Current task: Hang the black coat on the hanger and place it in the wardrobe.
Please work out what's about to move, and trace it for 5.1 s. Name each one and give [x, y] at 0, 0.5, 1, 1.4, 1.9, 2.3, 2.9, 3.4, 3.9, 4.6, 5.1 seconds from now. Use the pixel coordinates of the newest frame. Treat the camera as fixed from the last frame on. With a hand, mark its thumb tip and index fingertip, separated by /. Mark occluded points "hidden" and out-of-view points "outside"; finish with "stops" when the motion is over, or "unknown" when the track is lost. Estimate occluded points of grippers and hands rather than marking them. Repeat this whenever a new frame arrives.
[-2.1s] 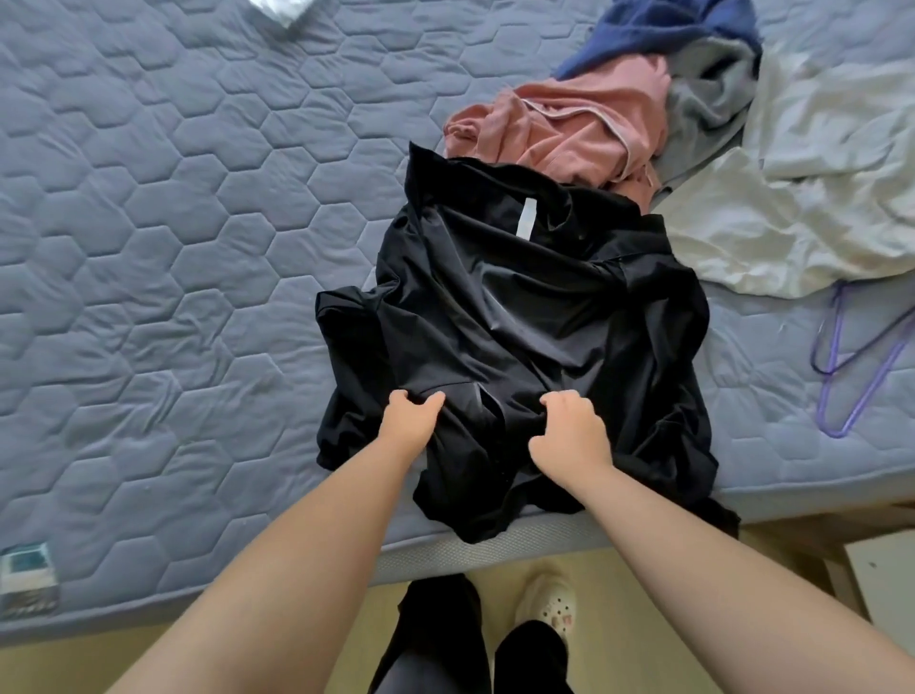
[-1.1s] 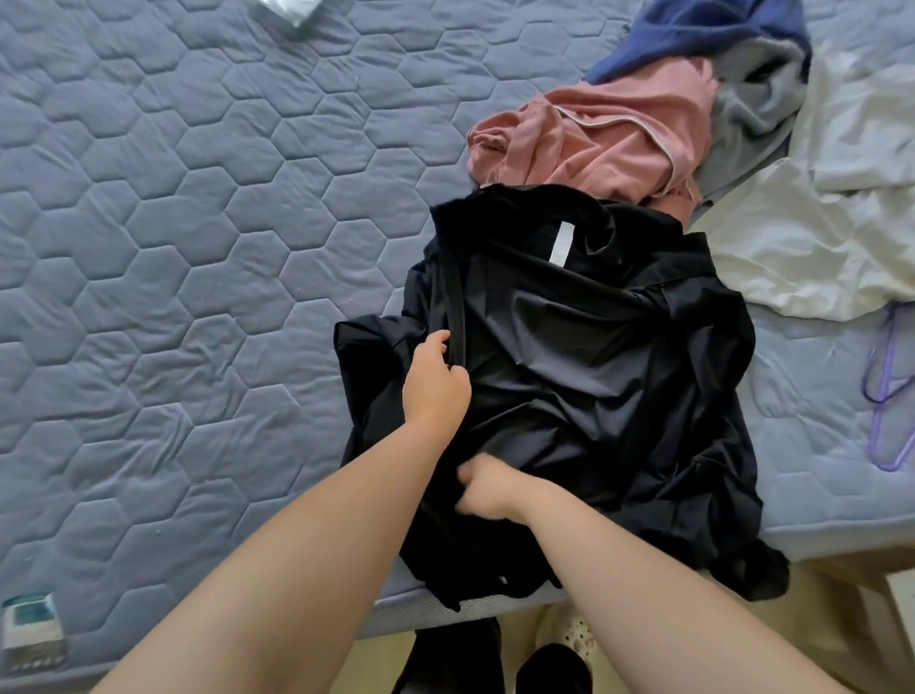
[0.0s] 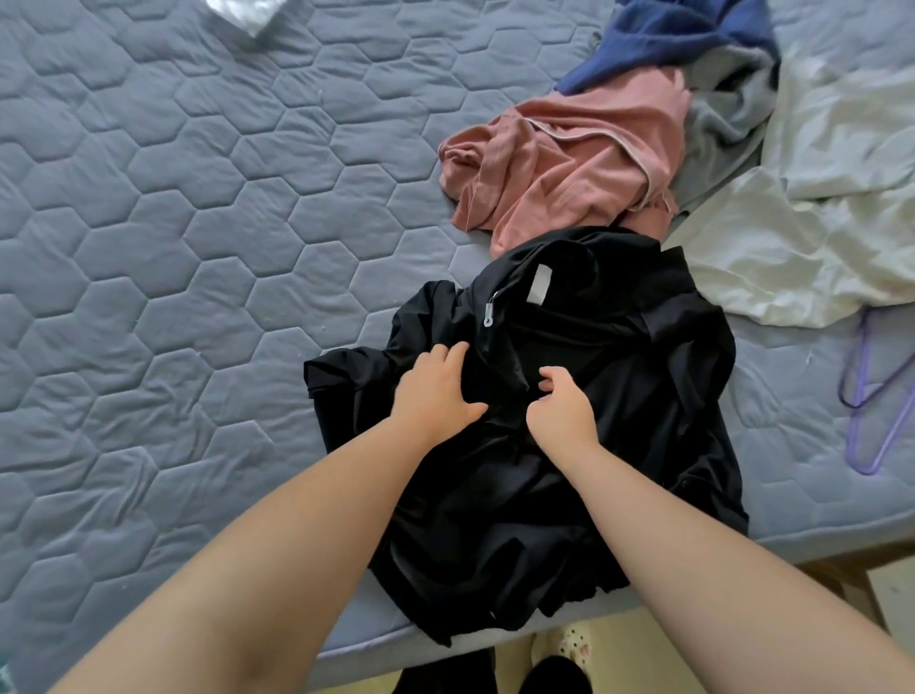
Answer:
black zip-up coat: [536, 429] [530, 435] [529, 450] [514, 413] [514, 413] [514, 413] [514, 413] [514, 413] [524, 445] [677, 543] hidden
dark purple wire hanger: [875, 358] [875, 358] [875, 358] [875, 358] [881, 332] [910, 364] outside [709, 277] [657, 319] [905, 244] hidden
left hand: [485, 400]/[462, 338] [501, 351]/[477, 348] [603, 394]/[596, 319] [743, 432]/[746, 395] [839, 390]/[841, 391] [872, 426]/[898, 432] [820, 447]/[848, 445] [602, 435]/[610, 410] [590, 402]/[553, 385] outside/[843, 232] unknown
right hand: [543, 404]/[543, 366] [587, 390]/[584, 361] [683, 409]/[679, 374] [831, 437]/[823, 418] [893, 450]/[887, 441] outside outside [769, 327]/[785, 361] [700, 377]/[691, 399] outside unknown

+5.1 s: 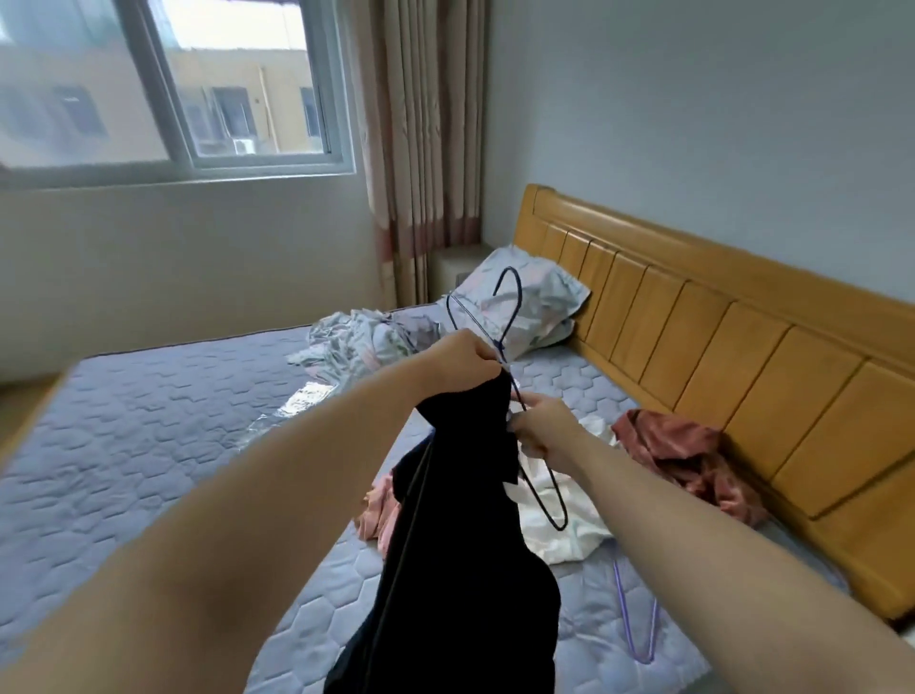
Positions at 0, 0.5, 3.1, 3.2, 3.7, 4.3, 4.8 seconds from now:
black zip-up coat: [465, 551] [528, 450] [520, 521] [519, 520] [537, 489] [493, 453] [476, 451]
dark purple wire hanger: [510, 401] [605, 266] [622, 406] [614, 406] [583, 399] [580, 323] [554, 271]
left hand: [488, 367]/[480, 382] [477, 271]/[482, 274] [491, 305]/[484, 318] [503, 306]/[498, 319] [569, 321]/[570, 337] [549, 282]/[534, 265] [527, 235]/[519, 245]
right hand: [515, 432]/[495, 406] [578, 284]/[588, 282] [652, 366]/[677, 401] [636, 367]/[656, 405] [599, 360]/[603, 398] [615, 293]/[608, 312] [603, 337]/[615, 357]

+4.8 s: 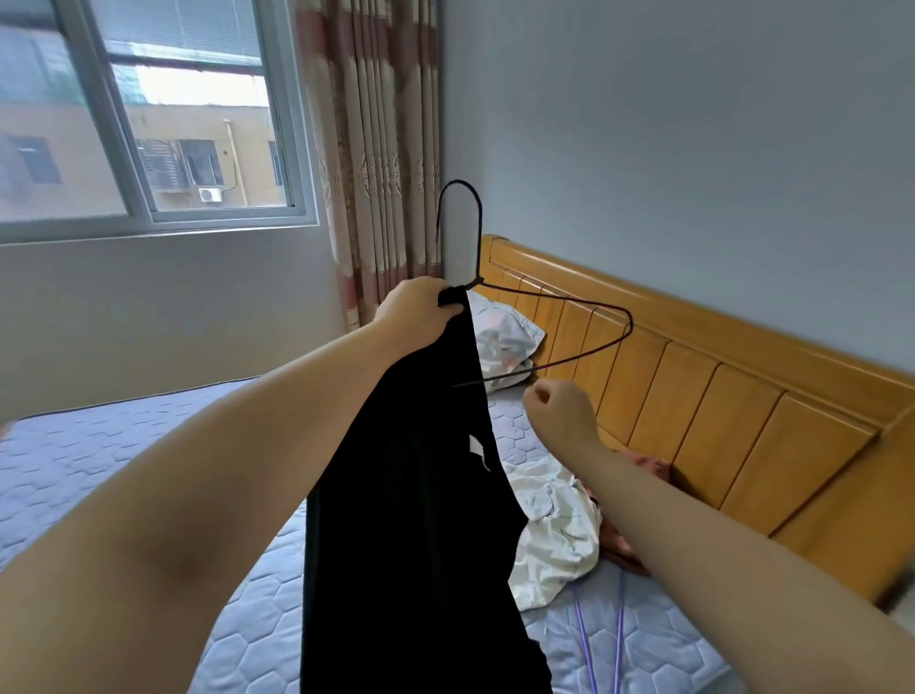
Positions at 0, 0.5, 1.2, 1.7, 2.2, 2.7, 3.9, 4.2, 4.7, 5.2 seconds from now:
black zip-up coat: [415, 508] [445, 522] [463, 531] [475, 558] [470, 528] [457, 529] [484, 478] [498, 465] [528, 488] [533, 521]
dark purple wire hanger: [483, 332] [491, 357] [451, 368] [438, 386] [454, 390] [456, 421] [507, 329] [512, 314] [522, 383] [559, 401]
left hand: [456, 302]/[450, 309] [461, 321]/[457, 323] [415, 344]/[420, 343] [405, 364]/[407, 362] [423, 372]/[423, 380] [432, 392]/[427, 396] [412, 274]/[416, 288] [504, 400]/[512, 375] [486, 366]/[476, 370] [480, 395]/[467, 406]
right hand: [531, 391]/[540, 410] [517, 402]/[541, 420] [572, 464]/[574, 477] [539, 492]/[566, 483] [588, 402]/[599, 412] [584, 364]/[586, 367] [535, 301]/[534, 303] [539, 310]/[529, 305] [545, 352]/[537, 358] [588, 375]/[574, 370]

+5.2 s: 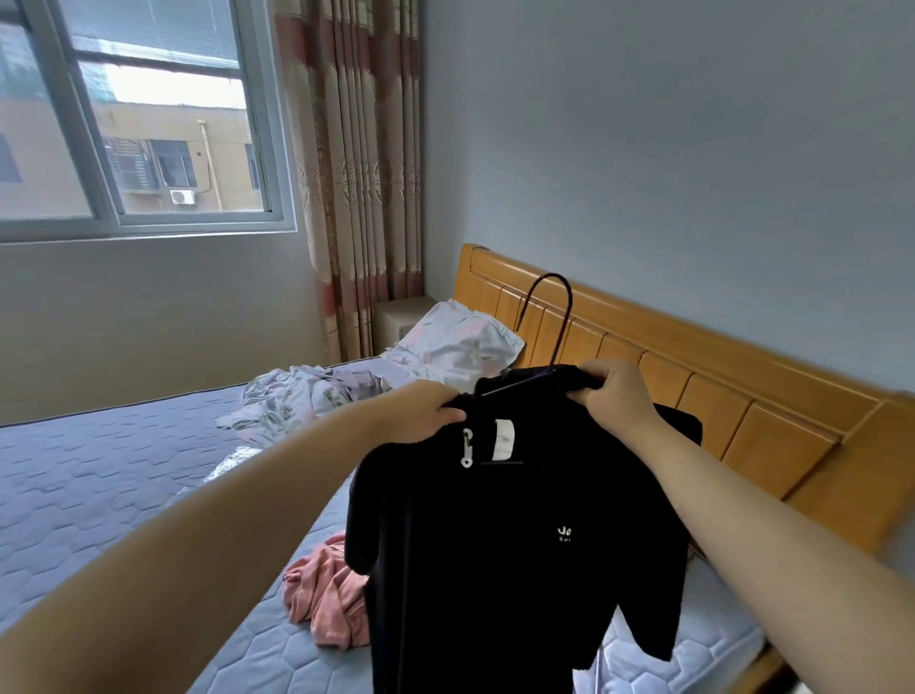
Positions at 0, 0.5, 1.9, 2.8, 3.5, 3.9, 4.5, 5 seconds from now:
black zip-up coat: [515, 537] [497, 529] [501, 545] [482, 546] [501, 554] [516, 564] [509, 572] [502, 561]
dark purple wire hanger: [540, 415] [523, 399] [515, 412] [490, 437] [482, 481] [517, 492] [511, 464] [511, 465]
left hand: [462, 410]/[448, 421] [470, 379]/[461, 384] [471, 373]/[440, 384] [463, 417]/[455, 413] [467, 448]/[478, 417] [509, 431]/[512, 409] [473, 395]/[480, 376] [470, 411]/[482, 396]
right hand: [568, 389]/[554, 384] [647, 364]/[646, 373] [567, 401]/[572, 413] [534, 422]/[542, 449] [631, 345]/[615, 334] [634, 298]/[638, 283] [564, 464]/[571, 478] [561, 387]/[553, 359]

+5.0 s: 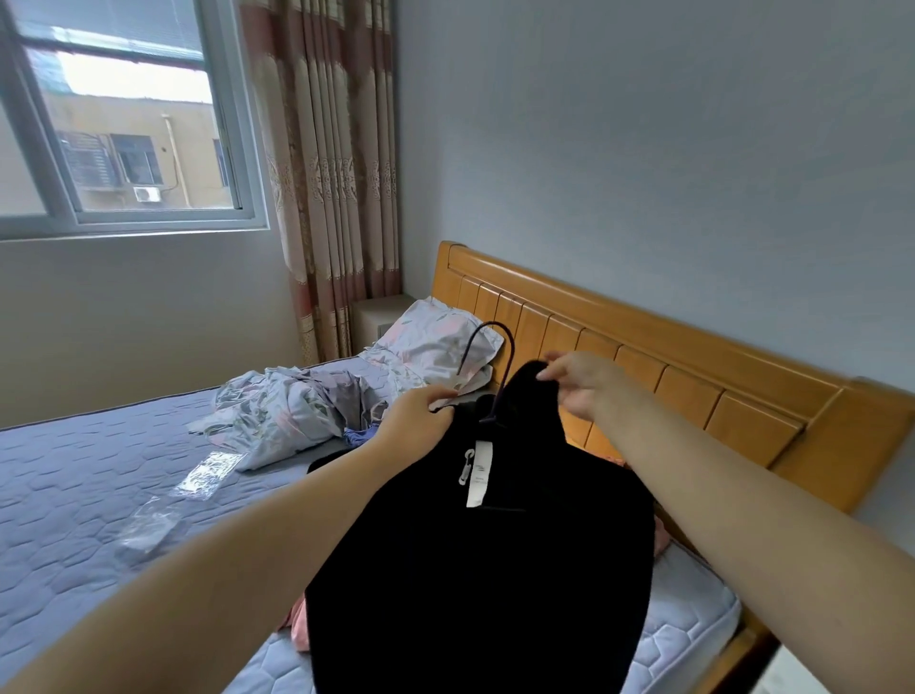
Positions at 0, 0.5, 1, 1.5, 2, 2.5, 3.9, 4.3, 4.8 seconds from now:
black zip-up coat: [483, 558] [488, 545] [492, 530] [492, 524] [511, 526] [502, 521] [484, 517] [492, 515] [506, 538]
dark purple wire hanger: [490, 461] [489, 442] [493, 416] [495, 419] [515, 414] [514, 402] [491, 404] [488, 398] [536, 411]
left hand: [448, 408]/[460, 393] [444, 384]/[455, 368] [406, 373]/[428, 373] [432, 375]/[432, 380] [396, 352]/[402, 338] [458, 389]/[444, 393] [431, 391]/[419, 392] [432, 381]/[428, 379] [490, 399]/[484, 400]
right hand: [539, 382]/[531, 354] [529, 347]/[531, 374] [517, 380]/[530, 397] [519, 383]/[528, 399] [544, 382]/[551, 401] [529, 358]/[539, 372] [585, 365]/[587, 369] [530, 352]/[533, 380] [564, 369]/[607, 411]

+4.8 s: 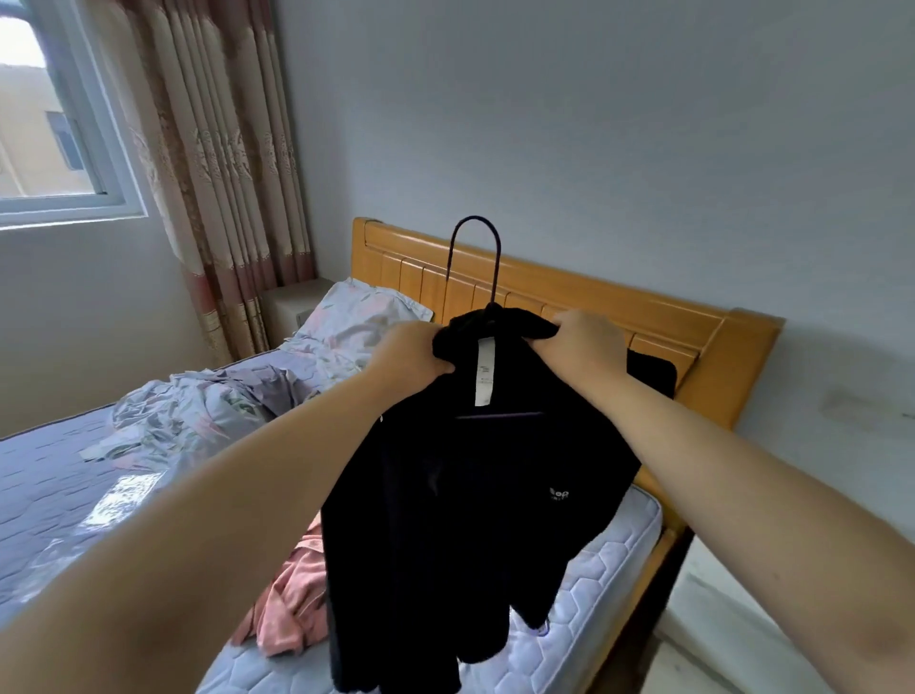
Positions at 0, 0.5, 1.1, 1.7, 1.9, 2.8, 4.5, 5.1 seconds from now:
black zip-up coat: [479, 486] [600, 584] outside hidden hidden hidden hidden hidden
dark purple wire hanger: [492, 365] [676, 469] outside hidden hidden hidden hidden hidden
left hand: [446, 360]/[440, 363] [611, 420]/[596, 434] outside unknown
right hand: [513, 321]/[556, 355] [763, 491]/[761, 496] unknown

